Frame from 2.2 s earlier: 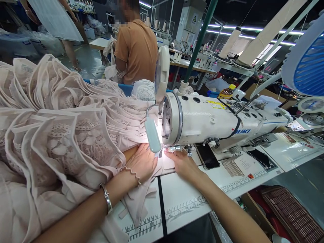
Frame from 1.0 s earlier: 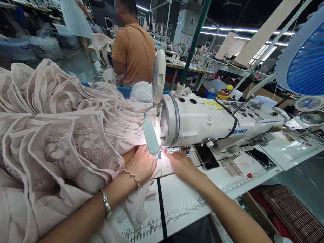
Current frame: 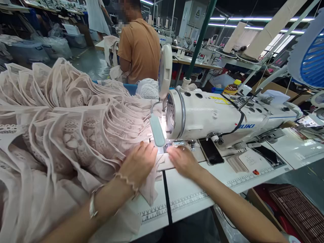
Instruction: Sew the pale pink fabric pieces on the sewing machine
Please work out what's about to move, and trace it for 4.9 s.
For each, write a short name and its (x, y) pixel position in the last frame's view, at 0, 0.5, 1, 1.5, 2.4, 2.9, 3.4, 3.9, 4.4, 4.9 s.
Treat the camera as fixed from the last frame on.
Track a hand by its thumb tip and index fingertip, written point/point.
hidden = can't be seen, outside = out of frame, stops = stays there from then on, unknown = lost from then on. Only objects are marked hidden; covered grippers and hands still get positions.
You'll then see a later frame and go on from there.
pale pink lace bra: (92, 145) (102, 146) (106, 147) (100, 141) (102, 140) (100, 140) (102, 139) (108, 135) (107, 134) (104, 137)
small pale pink fabric tab: hidden hidden hidden (249, 159) (179, 158) (179, 158) (179, 158) (178, 156) (173, 158) (171, 158)
right hand: (171, 156)/(165, 153) (172, 173)/(172, 177) (185, 187)/(185, 191) (253, 157)/(250, 159) (191, 148)/(187, 146) unknown

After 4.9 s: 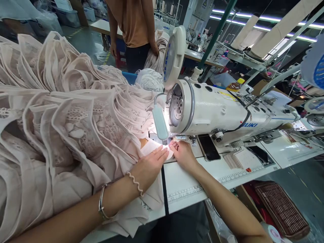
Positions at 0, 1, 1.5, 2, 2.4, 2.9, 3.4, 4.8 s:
left hand: (156, 157)/(168, 151) (166, 157)/(170, 153) (165, 159)/(172, 151) (163, 156)/(170, 150) (164, 155)/(170, 149) (163, 153)/(169, 148) (158, 146)/(159, 149) (160, 153)/(163, 154)
right hand: (171, 145)/(170, 149) (174, 150)/(165, 145) (175, 149)/(166, 143) (179, 150)/(166, 143) (177, 148)/(166, 145) (176, 148)/(166, 146) (179, 150)/(167, 146) (177, 154)/(167, 157)

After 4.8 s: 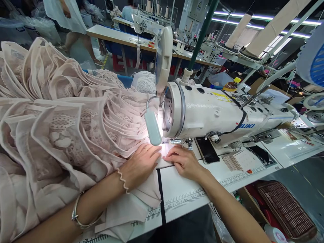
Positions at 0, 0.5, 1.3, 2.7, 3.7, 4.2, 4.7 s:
pale pink lace bra: (92, 132) (91, 132) (94, 130) (86, 138) (91, 133) stops
small pale pink fabric tab: (163, 160) (163, 160) (163, 159) (167, 156) stops
left hand: (156, 158)/(159, 158) (150, 155)/(161, 153) (156, 152)/(158, 148) (155, 148)/(160, 143) stops
right hand: (174, 158)/(164, 161) (175, 156)/(164, 157) (175, 154)/(162, 147) stops

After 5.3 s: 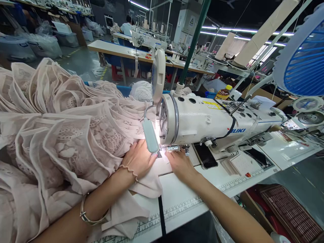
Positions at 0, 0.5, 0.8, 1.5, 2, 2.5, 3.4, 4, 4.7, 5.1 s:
pale pink lace bra: (92, 143) (102, 129) hidden hidden hidden hidden hidden hidden hidden hidden
pale pink lace bra: hidden (91, 145) (88, 146) (94, 141) (98, 147) (99, 145) (98, 145) (97, 144) stops
small pale pink fabric tab: hidden hidden (233, 164) (173, 166) (166, 164) stops
left hand: (152, 151)/(153, 149) (148, 175)/(157, 169) (143, 170)/(151, 163) (160, 177)/(168, 170) (154, 170)/(162, 161) (154, 173)/(164, 164) (160, 169)/(164, 166) (157, 167)/(165, 160) (156, 164)/(164, 158) (156, 164)/(164, 156)
right hand: (174, 158)/(166, 156) (178, 157)/(178, 156) (232, 162)/(237, 161) (182, 171)/(178, 170) (172, 161)/(171, 164) (167, 156)/(167, 161) (170, 160)/(161, 156) (177, 158)/(162, 153) (175, 158)/(162, 155) (174, 157)/(162, 154)

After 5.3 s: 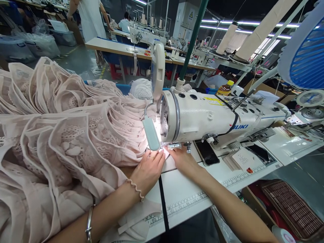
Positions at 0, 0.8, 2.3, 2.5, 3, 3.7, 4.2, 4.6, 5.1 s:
small pale pink fabric tab: (169, 162) (164, 164) (162, 164) (162, 164) (161, 163) (165, 162) stops
left hand: (156, 160)/(163, 155) (158, 155)/(157, 159) (155, 158)/(159, 160) (157, 155)/(159, 158) (156, 151)/(159, 152) (155, 150)/(158, 152) (157, 152)/(161, 145) (156, 152)/(161, 148) (156, 152)/(162, 144)
right hand: (176, 155)/(165, 151) (177, 154)/(166, 153) (174, 159)/(163, 159) (174, 158)/(162, 156) (176, 158)/(162, 151) (176, 154)/(168, 150) (176, 156)/(165, 150) stops

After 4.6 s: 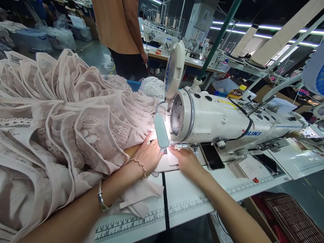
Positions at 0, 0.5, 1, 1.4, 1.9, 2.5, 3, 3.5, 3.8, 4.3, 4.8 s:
pale pink lace bra: (107, 134) (108, 133) (106, 134) (107, 133) (124, 128) hidden hidden hidden hidden hidden hidden
pale pink lace bra: hidden hidden hidden hidden (114, 145) (131, 139) (127, 136) (115, 139) (106, 135) (114, 135) (113, 134)
small pale pink fabric tab: hidden hidden hidden hidden hidden hidden hidden (182, 169) (172, 159) (172, 161) (169, 160)
left hand: (161, 150)/(166, 147) (161, 150)/(167, 143) (162, 149)/(165, 143) (155, 139)/(156, 142) (153, 164)/(151, 166) (159, 180)/(164, 171) (161, 161)/(158, 162) (160, 161)/(159, 161) (158, 158)/(163, 156) (159, 167)/(165, 157) (156, 160)/(166, 153)
right hand: (181, 158)/(168, 149) (179, 157)/(169, 150) (177, 156)/(169, 150) (179, 155)/(172, 153) (165, 172)/(162, 173) (173, 167)/(174, 164) unknown

